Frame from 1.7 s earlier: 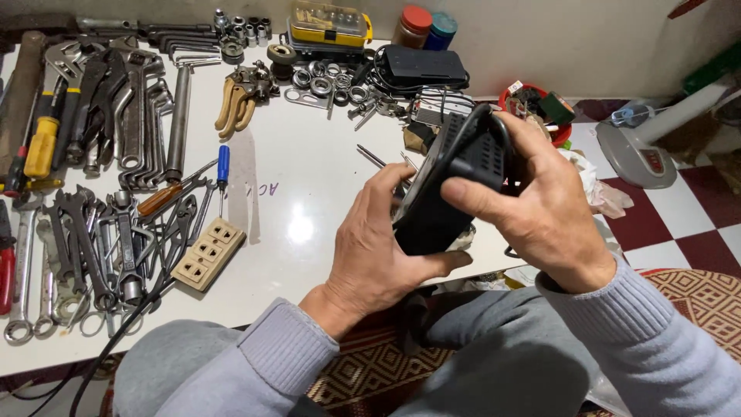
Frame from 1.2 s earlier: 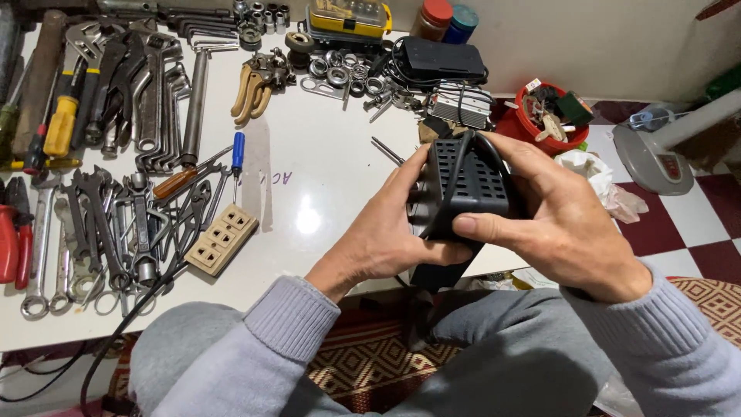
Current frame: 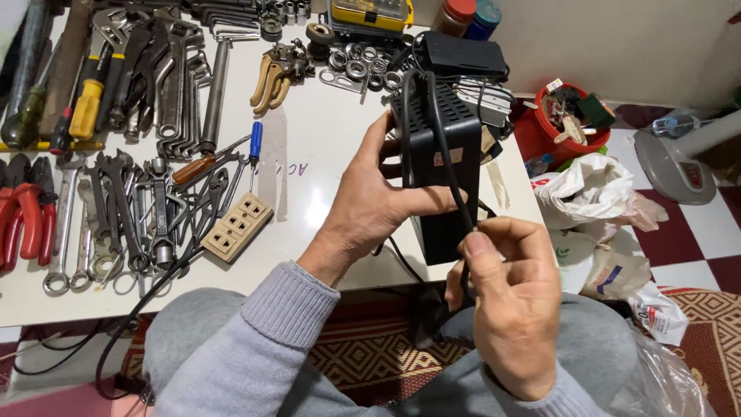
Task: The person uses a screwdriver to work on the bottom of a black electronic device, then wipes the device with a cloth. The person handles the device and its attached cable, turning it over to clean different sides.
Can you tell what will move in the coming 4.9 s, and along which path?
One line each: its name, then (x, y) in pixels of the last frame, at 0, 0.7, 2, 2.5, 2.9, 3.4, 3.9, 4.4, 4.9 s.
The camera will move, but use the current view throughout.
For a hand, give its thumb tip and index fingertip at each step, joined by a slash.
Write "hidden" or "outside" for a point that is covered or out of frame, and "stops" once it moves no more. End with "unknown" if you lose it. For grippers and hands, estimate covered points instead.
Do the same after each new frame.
black battery charger with attached cable: (443, 174) (441, 182) (406, 148) (416, 162) (451, 215) (458, 262) (468, 287) (461, 309) (462, 290)
left hand: (460, 198)/(417, 112) (449, 193)/(434, 140) (396, 127)/(414, 113) (374, 132)/(414, 132) (417, 179)/(457, 196) (450, 243)/(487, 247) (466, 282)/(497, 277) (470, 334)/(499, 309) (470, 317)/(499, 264)
right hand: (475, 238)/(484, 228) (460, 261)/(470, 224) (489, 268)/(489, 256) (504, 273)/(500, 262) (516, 293)/(536, 265) (518, 277)/(497, 243) (522, 253)/(527, 244) (565, 238)/(616, 225) (581, 217)/(590, 212)

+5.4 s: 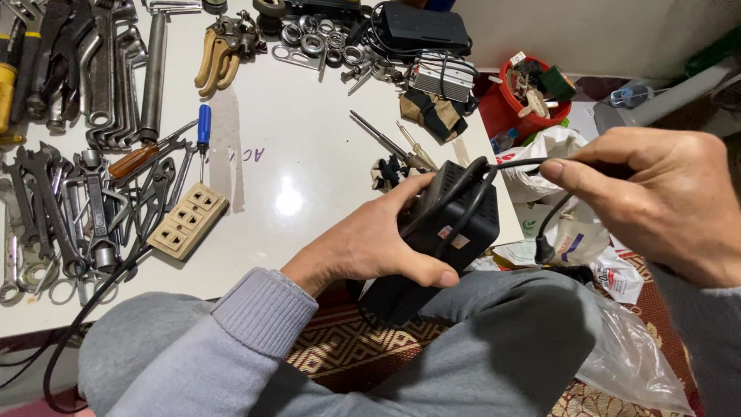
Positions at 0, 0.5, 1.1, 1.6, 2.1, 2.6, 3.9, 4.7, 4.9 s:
black battery charger with attached cable: (434, 241) (418, 185) (406, 188) (408, 191) (396, 182) (378, 167) (341, 135) (370, 153) (373, 154)
left hand: (448, 279)/(454, 188) (448, 213)/(405, 131) (406, 167)/(402, 135) (420, 167)/(408, 137) (417, 162)/(398, 140) (404, 148)/(360, 123) (323, 104)/(339, 88) (311, 121)/(357, 111) (319, 127)/(368, 117)
right hand: (547, 169)/(558, 175) (479, 213)/(463, 177) (445, 238)/(430, 220) (428, 240)/(430, 218) (407, 221)/(417, 197) (400, 219)/(416, 200) (403, 237)/(412, 217) (453, 231)/(451, 205) (452, 234)/(457, 202)

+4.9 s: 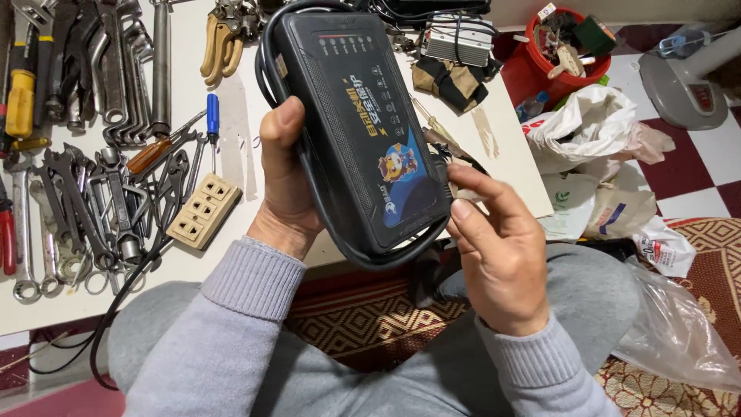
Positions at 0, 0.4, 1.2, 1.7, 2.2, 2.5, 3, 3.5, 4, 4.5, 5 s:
black battery charger with attached cable: (365, 127) (367, 130) (410, 126) (409, 126) (410, 104) (385, 90) (362, 85) (335, 76) (315, 70) (328, 86) (341, 86)
left hand: (300, 102)/(357, 87) (304, 103)/(367, 85) (349, 117)/(370, 121) (421, 166)/(384, 114) (421, 159)/(411, 127) (396, 136)/(385, 111) (383, 117)/(362, 111) (366, 97)/(341, 99) (346, 99)/(321, 101) (359, 111)/(333, 108) (367, 125)/(350, 102)
right hand: (457, 209)/(463, 174) (413, 251)/(438, 156) (421, 200)/(456, 136) (421, 197)/(461, 136) (446, 186)/(482, 123) (442, 190)/(470, 126) (395, 239)/(473, 171) (385, 267)/(373, 242) (436, 240)/(413, 237) (444, 198)/(437, 201) (452, 180)/(447, 189)

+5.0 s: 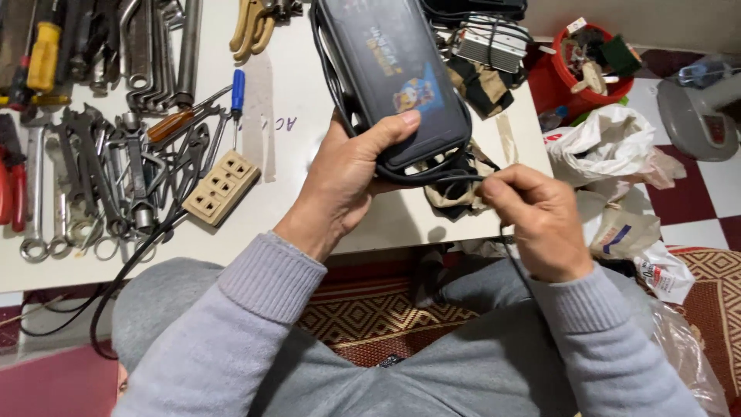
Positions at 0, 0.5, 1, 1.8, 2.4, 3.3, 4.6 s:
black battery charger with attached cable: (390, 75) (409, 88) (432, 110) (441, 146) (432, 136) (452, 184) (467, 206)
left hand: (419, 117)/(397, 93) (426, 130)/(408, 105) (430, 162)/(429, 128) (435, 193)/(444, 171) (424, 191)/(435, 163) (435, 226)/(450, 197) (455, 253)/(469, 201)
right hand: (488, 184)/(481, 193) (495, 180)/(488, 156) (501, 217)/(498, 171) (504, 249)/(484, 184) (502, 239)/(490, 167) (515, 246)/(501, 203) (527, 181)/(524, 163)

